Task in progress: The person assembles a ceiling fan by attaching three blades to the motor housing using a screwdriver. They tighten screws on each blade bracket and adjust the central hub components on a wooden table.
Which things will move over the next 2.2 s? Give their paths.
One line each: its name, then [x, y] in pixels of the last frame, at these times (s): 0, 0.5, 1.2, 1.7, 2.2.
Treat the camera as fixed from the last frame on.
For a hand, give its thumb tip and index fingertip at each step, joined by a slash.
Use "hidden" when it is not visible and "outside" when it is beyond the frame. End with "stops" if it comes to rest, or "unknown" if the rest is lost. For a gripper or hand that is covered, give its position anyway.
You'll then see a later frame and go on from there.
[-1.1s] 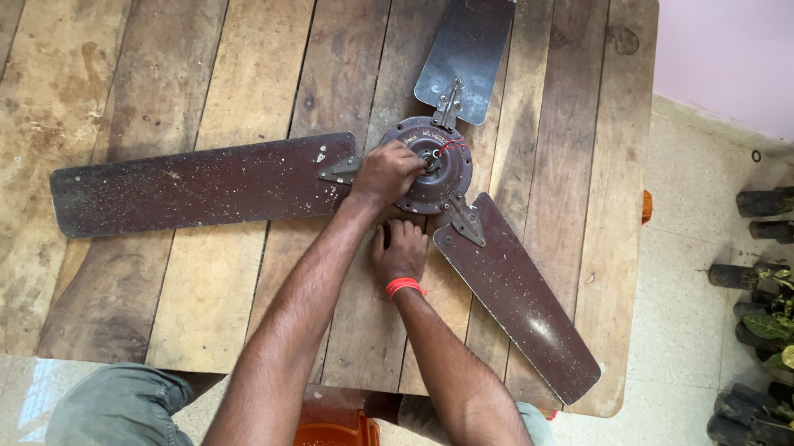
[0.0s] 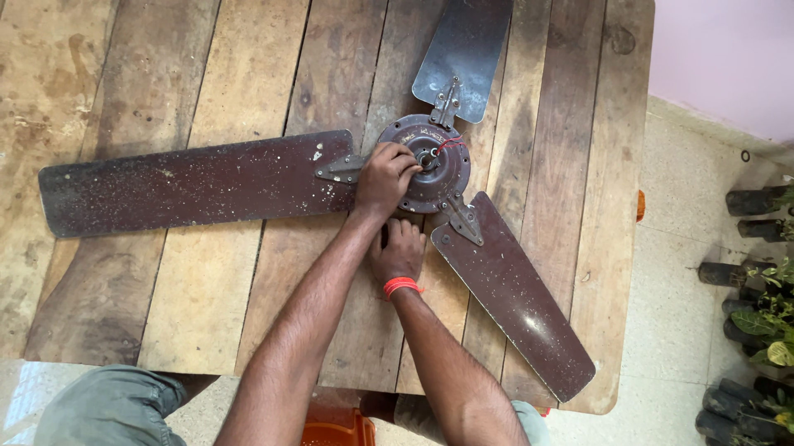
small metal fastener: hidden hidden [406, 233] [428, 156] [424, 158]
right hand: [378, 232]/[388, 226] [378, 232]/[388, 225] [404, 232]/[405, 214] [428, 157]/[437, 150] [426, 156]/[437, 147]

